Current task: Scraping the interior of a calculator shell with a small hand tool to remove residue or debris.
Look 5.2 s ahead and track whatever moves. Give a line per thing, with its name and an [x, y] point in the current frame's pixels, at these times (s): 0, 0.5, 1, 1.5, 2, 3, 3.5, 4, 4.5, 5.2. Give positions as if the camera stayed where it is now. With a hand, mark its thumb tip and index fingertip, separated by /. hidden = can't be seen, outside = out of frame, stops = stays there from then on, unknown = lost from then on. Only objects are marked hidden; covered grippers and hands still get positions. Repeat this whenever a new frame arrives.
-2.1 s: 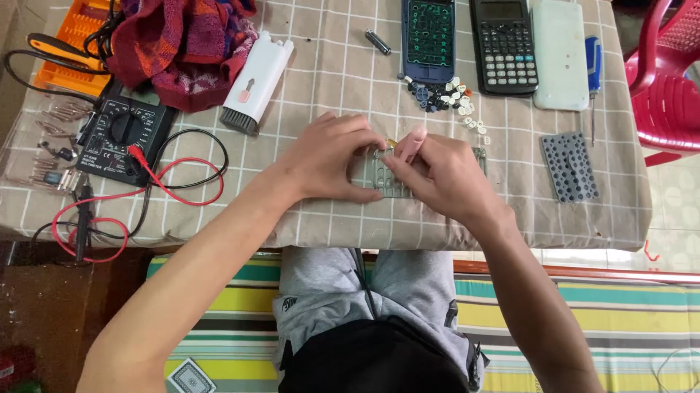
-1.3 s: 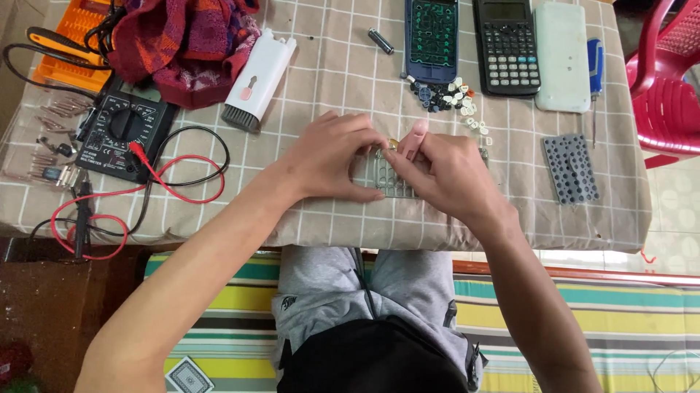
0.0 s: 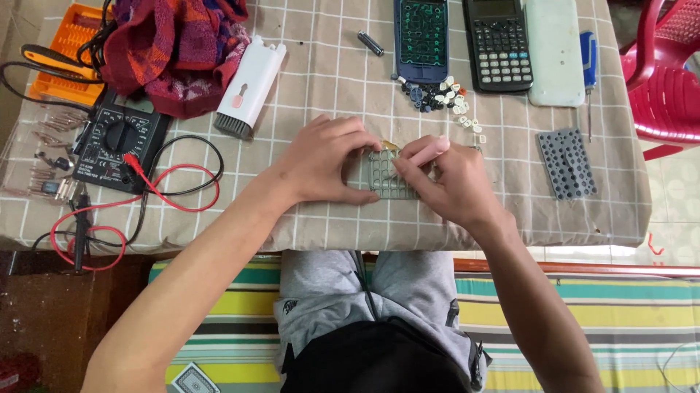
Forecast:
right hand: [398, 162]/[410, 175] [398, 159]/[409, 171] [400, 152]/[408, 162] [397, 156]/[407, 165] [391, 152]/[401, 163] [393, 162]/[403, 172] [388, 151]/[402, 162] [398, 144]/[404, 148] [401, 158]/[408, 166] [404, 148]/[406, 152]

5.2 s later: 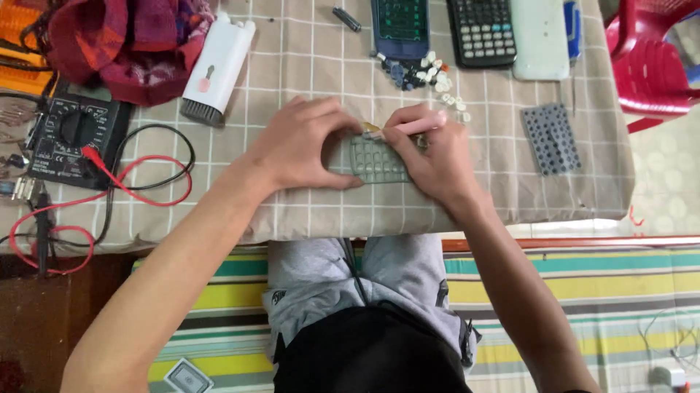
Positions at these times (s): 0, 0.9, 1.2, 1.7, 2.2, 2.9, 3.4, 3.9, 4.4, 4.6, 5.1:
pink pen-shaped cleaning tool: [412, 127] [419, 125] [418, 126] [417, 124] [420, 122] [421, 125] [419, 126] [418, 129] [412, 137] [408, 146] [385, 172]
right hand: [386, 127]/[388, 131] [398, 126]/[396, 134] [397, 126]/[396, 129] [400, 121]/[397, 124] [400, 120]/[400, 122] [401, 126]/[393, 136] [401, 125]/[397, 137] [397, 130]/[394, 130] [387, 136]/[389, 134] [375, 145]/[383, 150] [372, 152]/[374, 155]

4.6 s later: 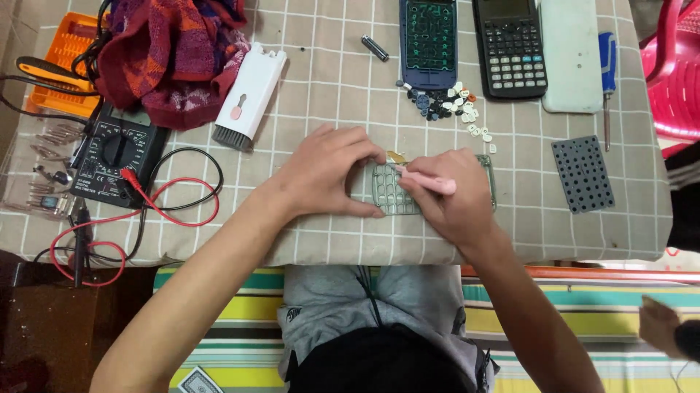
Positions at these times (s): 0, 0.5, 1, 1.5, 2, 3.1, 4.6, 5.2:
pink pen-shaped cleaning tool: [428, 181] [404, 206] [401, 215] [429, 242] [425, 241] [421, 232] [434, 246] [431, 253]
left hand: [379, 219]/[382, 162] [381, 215]/[380, 164] [383, 218]/[379, 167] [384, 220]/[380, 168] [384, 220]/[381, 167] [383, 218]/[380, 169] [385, 218]/[381, 169] [394, 227]/[389, 168]
right hand: [395, 179]/[402, 183] [391, 186]/[394, 188] [388, 186]/[392, 199] [398, 217]/[408, 224] [395, 231]/[403, 223] [392, 210]/[399, 204] [409, 220]/[413, 220] [404, 229]/[409, 226]

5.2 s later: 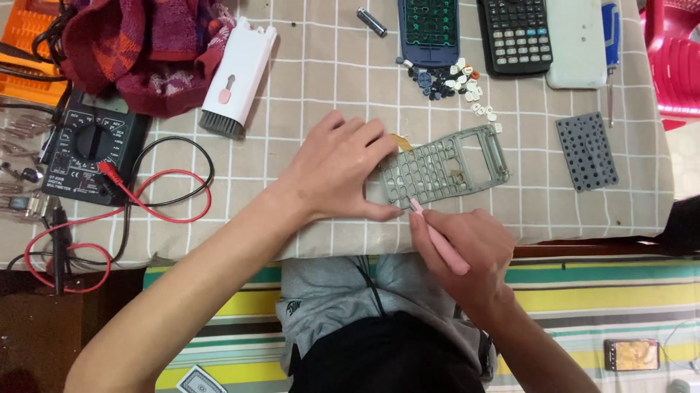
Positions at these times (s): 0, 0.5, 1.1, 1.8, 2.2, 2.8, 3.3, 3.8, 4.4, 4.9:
pink pen-shaped cleaning tool: [441, 240] [442, 248] [441, 213] [421, 228] [441, 213] [459, 221] [452, 160] [436, 162] [439, 164] [435, 168]
left hand: [399, 214]/[392, 153] [399, 211]/[385, 159] [396, 211]/[387, 159] [383, 208]/[387, 153] [387, 209]/[391, 153] [386, 206]/[392, 147] [381, 203]/[379, 147] [384, 201]/[379, 141] [384, 204]/[382, 144] [385, 202]/[380, 148]
right hand: [411, 216]/[417, 213] [414, 221]/[417, 224] [408, 197]/[415, 188] [397, 215]/[402, 204] [411, 194]/[415, 187] [428, 208]/[428, 202] [419, 145]/[420, 148] [405, 149]/[406, 153] [408, 154]/[409, 151] [406, 157]/[407, 159]

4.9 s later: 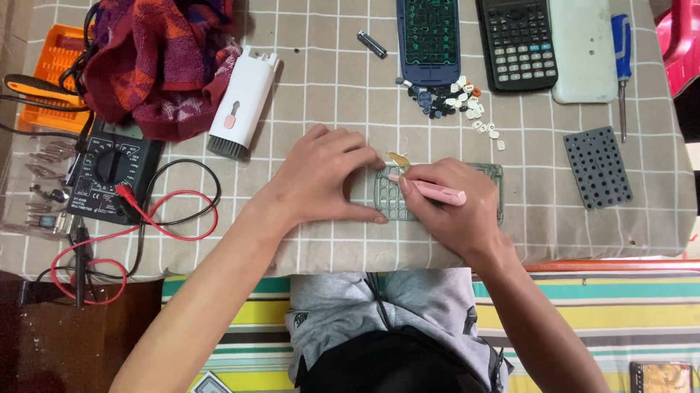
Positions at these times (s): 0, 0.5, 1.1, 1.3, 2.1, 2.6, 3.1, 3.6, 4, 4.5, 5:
pink pen-shaped cleaning tool: [431, 190] [429, 201] [433, 196] [430, 206] [437, 196] [437, 198] [439, 199] [437, 206] [434, 211] [431, 220] [430, 213]
gray-green calculator front shell: [432, 193] [431, 192] [430, 198] [430, 198] [434, 208] [427, 204] [429, 201] [426, 202] stops
left hand: [383, 222]/[378, 169] [382, 219]/[377, 169] [381, 227]/[382, 166] [382, 227]/[379, 169] [387, 240]/[382, 179] [377, 192]/[366, 194] [378, 188]/[362, 191] [380, 190]/[387, 173] [380, 192]/[381, 180] stops
right hand: [402, 179]/[404, 181] [399, 190]/[401, 196] [399, 187]/[405, 192] [393, 196]/[401, 204] [407, 198]/[410, 201] [405, 197]/[408, 214] [405, 192]/[404, 209] [406, 192]/[407, 206] [406, 196]/[405, 208] [401, 212]/[400, 213] [401, 208]/[401, 213]

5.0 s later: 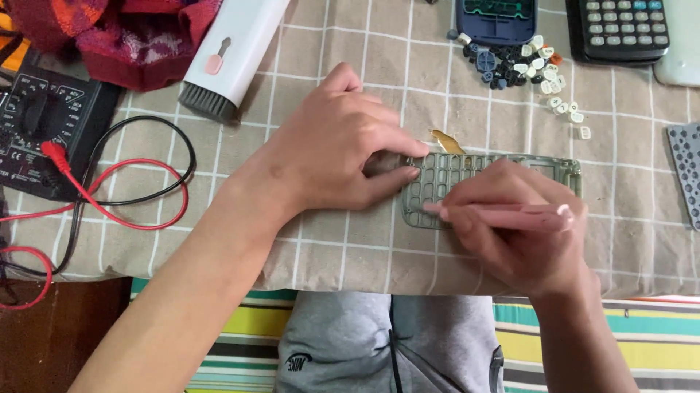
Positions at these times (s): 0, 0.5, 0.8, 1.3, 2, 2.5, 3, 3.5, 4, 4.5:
pink pen-shaped cleaning tool: [503, 215] [503, 214] [500, 200] [502, 188] [490, 206] [501, 214] [506, 207] [511, 207] [506, 218] [497, 217]
gray-green calculator front shell: [482, 193] [489, 194] [496, 199] [493, 202] [489, 200] stops
left hand: [419, 174]/[422, 156] [421, 171]/[423, 156] [417, 218]/[430, 157] [420, 251]/[421, 157] [419, 244]/[409, 162] [417, 253]/[408, 165] stops
right hand: [457, 204]/[453, 211] [460, 201]/[452, 198] [454, 189]/[455, 183] [468, 171]/[463, 170] [449, 196]/[451, 195] [460, 208]/[458, 212] [460, 196]/[458, 206] [468, 194]/[461, 212] [459, 230]/[444, 213] [454, 229]/[446, 216]

